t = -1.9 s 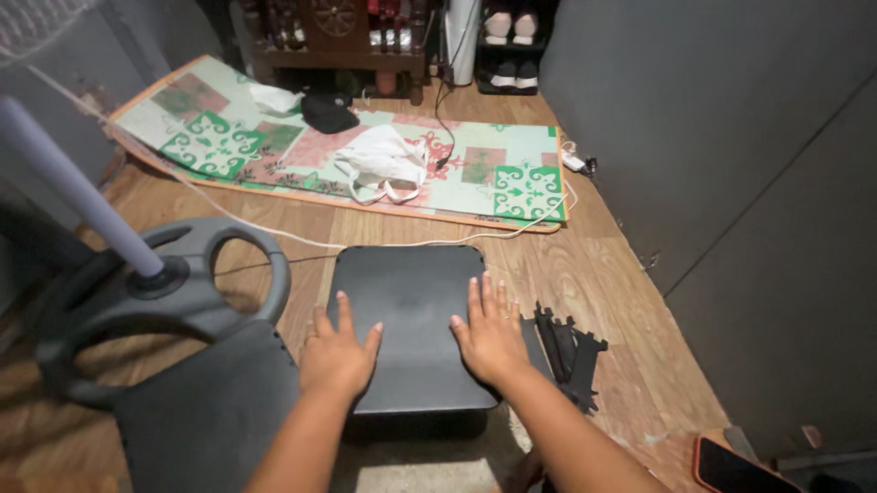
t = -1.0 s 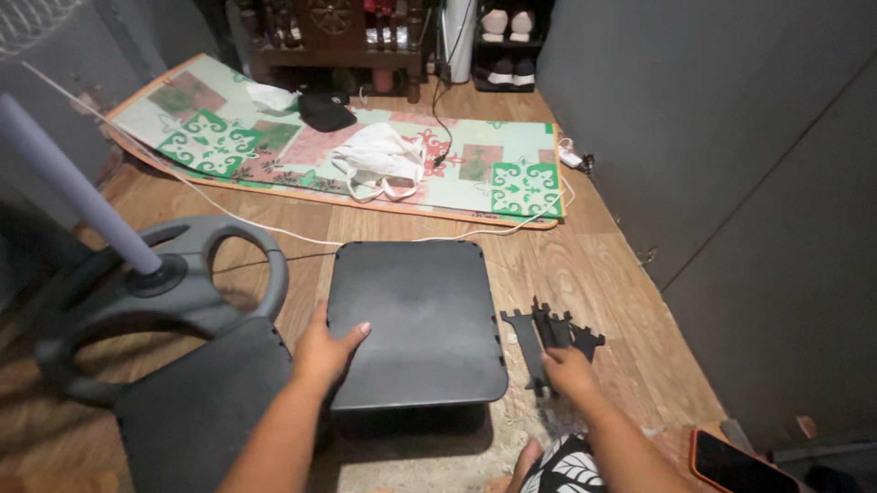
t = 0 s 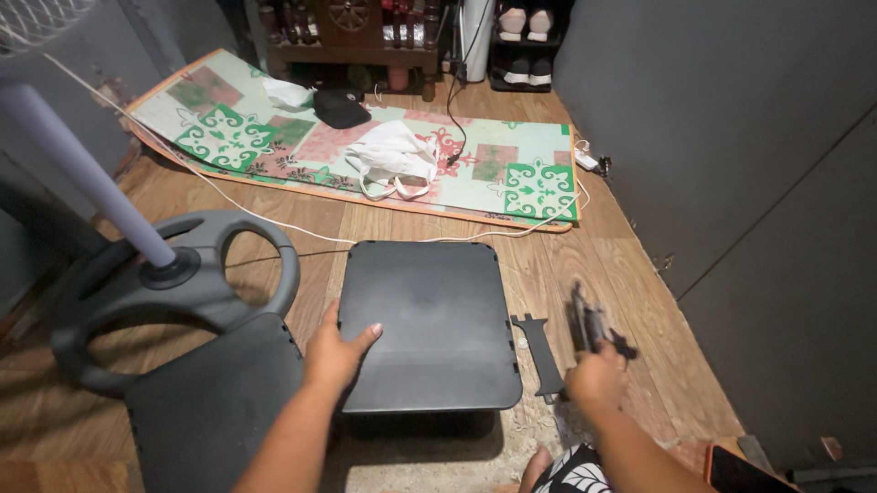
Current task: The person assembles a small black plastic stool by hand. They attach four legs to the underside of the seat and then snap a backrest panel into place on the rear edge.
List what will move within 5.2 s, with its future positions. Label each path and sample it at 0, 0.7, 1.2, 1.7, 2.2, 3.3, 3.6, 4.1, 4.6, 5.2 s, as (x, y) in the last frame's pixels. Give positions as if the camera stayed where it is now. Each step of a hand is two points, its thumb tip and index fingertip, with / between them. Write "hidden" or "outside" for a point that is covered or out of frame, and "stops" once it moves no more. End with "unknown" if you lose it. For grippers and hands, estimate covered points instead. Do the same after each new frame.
black plastic stool leg: (540, 356) (532, 373) (555, 307) (579, 314) (583, 305) (590, 328) (578, 328) (557, 340) (522, 353) (522, 353)
black plastic stool leg: (581, 318) (561, 321) stops
black plastic stool leg: (615, 349) (646, 370) stops
black plastic stool leg: (598, 330) (624, 346) stops
right hand: (577, 374)/(576, 356) (545, 397)/(547, 390) (571, 339)/(570, 320) (569, 349)/(575, 313) (576, 316)/(566, 299) (580, 316)/(571, 311) (567, 321)/(555, 313) (544, 332)/(532, 323) (551, 362)/(562, 352) (600, 398)/(603, 390)

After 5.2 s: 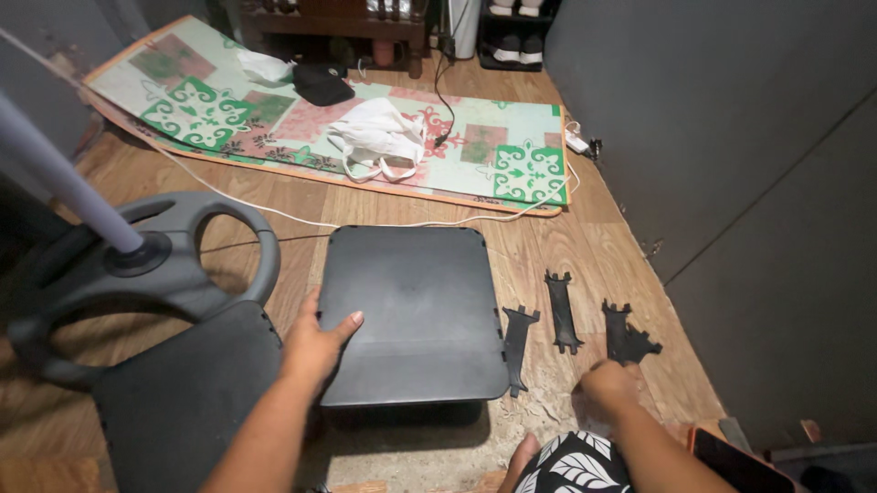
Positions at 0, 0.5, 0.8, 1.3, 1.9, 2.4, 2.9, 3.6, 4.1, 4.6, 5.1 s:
black plastic stool seat assembly: (411, 314) (411, 308) (419, 314) (415, 311) (410, 328) (429, 335) (443, 346) (448, 351) (451, 351) (443, 353) (435, 353)
black plastic stool leg: (560, 312) (560, 312) (560, 312) (560, 312) (560, 312) (534, 315) (500, 286) (353, 333) (276, 312) (374, 277) (412, 268)
black plastic stool leg: (632, 351) (599, 371) stops
left hand: (361, 318)/(320, 285) (152, 394)/(168, 391) (156, 427)/(119, 466) (323, 340)/(316, 328) (386, 309)/(337, 274) (399, 324)/(346, 283) (406, 347)/(347, 305) (414, 353)/(348, 313) (428, 352)/(384, 311) stops
right hand: (588, 382)/(591, 373) (531, 334)/(526, 332) (498, 341)/(504, 330) (496, 344)/(495, 328) (542, 338)/(546, 328) (562, 331)/(571, 336) (601, 277)/(615, 271) (513, 278)/(558, 250) (462, 248)/(468, 212) (457, 264)/(459, 256) (453, 266)/(456, 261)

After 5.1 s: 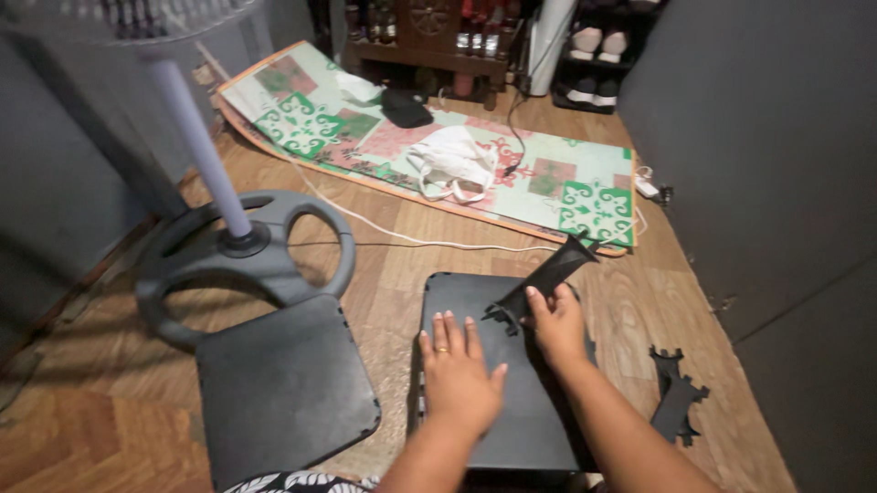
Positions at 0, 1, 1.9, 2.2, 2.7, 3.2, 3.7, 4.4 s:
black plastic stool leg: (543, 283) (613, 248) (597, 250) stops
black plastic stool leg: (674, 409) (674, 409) hidden hidden (661, 423) (666, 422) (733, 363) (531, 358)
left hand: (502, 368)/(464, 317) (502, 366)/(474, 313) (501, 364)/(474, 311) (499, 368)/(472, 315) (498, 368)/(471, 314) (496, 365)/(470, 314) (495, 366)/(469, 314) (505, 345)/(520, 339)
right hand: (531, 290)/(534, 285) (597, 262)/(611, 263) (585, 271)/(595, 267) (578, 275)/(587, 270) (668, 388)/(670, 395) (650, 430)/(663, 415) (775, 383)/(770, 365) (583, 301)/(573, 270)

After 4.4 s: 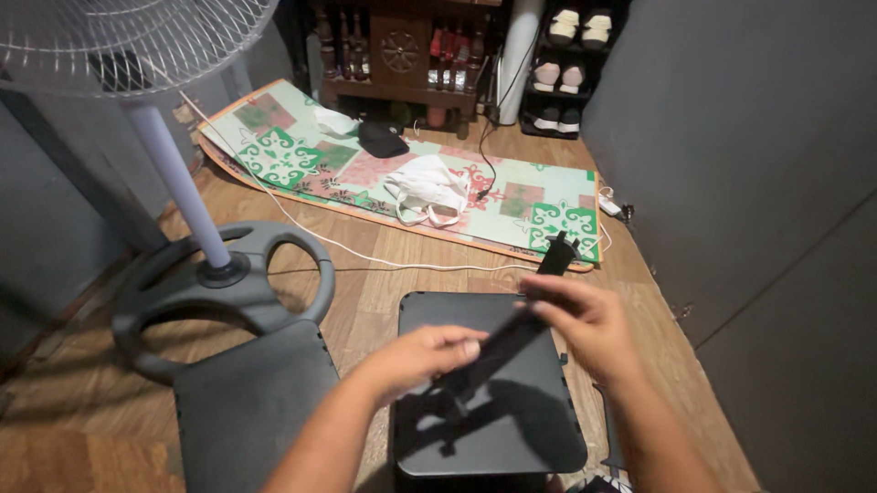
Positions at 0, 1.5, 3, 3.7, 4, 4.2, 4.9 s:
black plastic stool leg: (563, 360) (563, 360) (563, 360) (563, 360) (558, 369) (620, 349) (504, 372)
black plastic stool leg: (491, 357) (414, 245) (414, 263) stops
left hand: (473, 352)/(487, 347) (414, 267)/(417, 264) (417, 346)/(382, 338) (416, 346)/(391, 340) (417, 347)/(394, 341) (418, 349)/(391, 340) (476, 357)/(480, 354)
right hand: (537, 307)/(527, 281) (477, 379)/(474, 363) (626, 423)/(634, 417) (565, 424)/(552, 395) (567, 413)/(565, 393) (630, 379)/(619, 382) (562, 434)/(543, 413)

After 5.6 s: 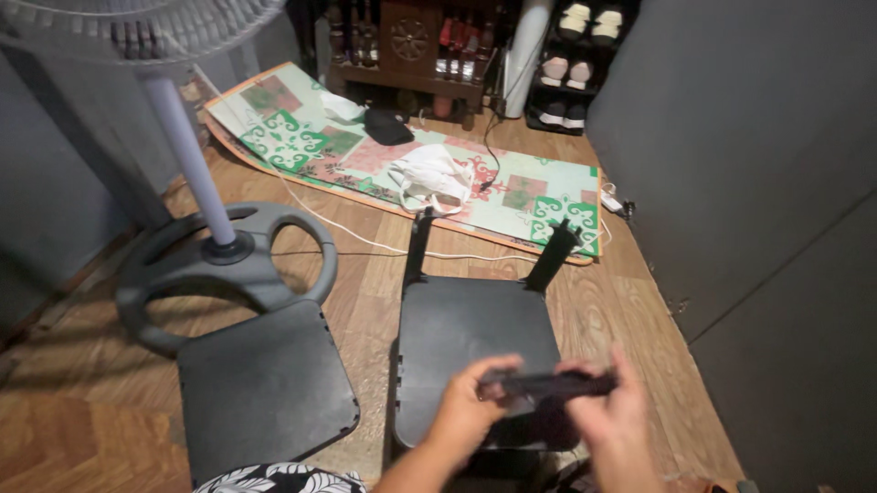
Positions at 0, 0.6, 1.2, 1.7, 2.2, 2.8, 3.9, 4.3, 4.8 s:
black plastic stool leg: (548, 386) (621, 354) (613, 355) (579, 347) (581, 351) (585, 338) stops
black plastic stool leg: (599, 394) (599, 394) (599, 394) (599, 394) (599, 394) (599, 394) (599, 394) (594, 405) (696, 301)
left hand: (510, 398)/(510, 360) (411, 356)/(399, 325) (411, 354)/(401, 324) (412, 351)/(401, 323) (410, 355)/(398, 324) (407, 332)/(392, 322) (347, 348)/(372, 348) (376, 368)/(391, 365) (362, 339)/(374, 334)
right hand: (620, 343)/(602, 351) (663, 318)/(654, 289) (646, 318)/(636, 291) (585, 316)/(577, 284) (584, 315)/(582, 286) (545, 389)/(550, 360) (576, 439)/(592, 448) (583, 440)/(599, 451) (611, 356)/(608, 369)

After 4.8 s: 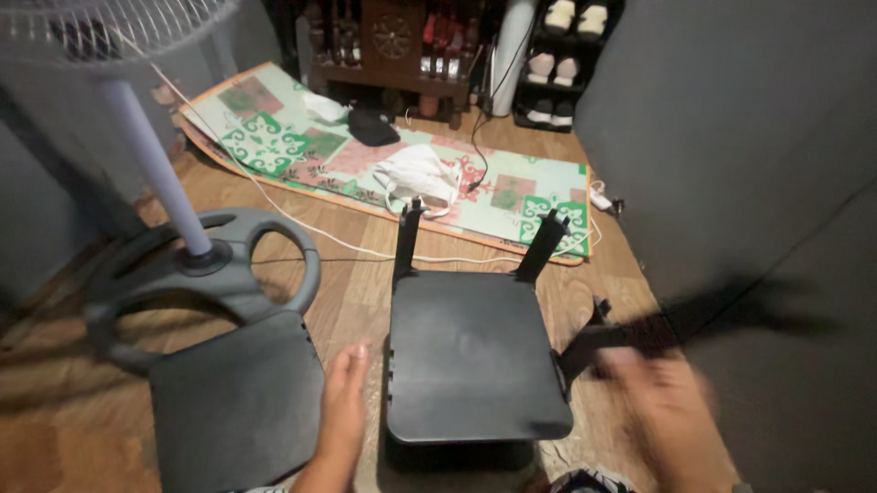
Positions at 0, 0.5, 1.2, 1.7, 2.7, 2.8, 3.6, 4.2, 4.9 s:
black plastic stool leg: (713, 315) (471, 331) (458, 346) (371, 325) (410, 320) (415, 325) (418, 323) (408, 327) (402, 333)
left hand: (360, 351)/(372, 346) (390, 352)/(398, 334) (419, 369)/(413, 333) (382, 339)/(364, 346) (408, 346)/(400, 293) (409, 351)/(402, 295) (412, 333)/(409, 329) (415, 321)/(415, 317) (349, 379)/(296, 333)
right hand: (621, 369)/(618, 382) (448, 351)/(448, 360) (431, 373)/(428, 372) (444, 386)/(445, 361) (442, 400)/(441, 375) (442, 401)/(440, 377) (409, 325)/(418, 273) (460, 395)/(476, 349) (479, 399)/(483, 368)

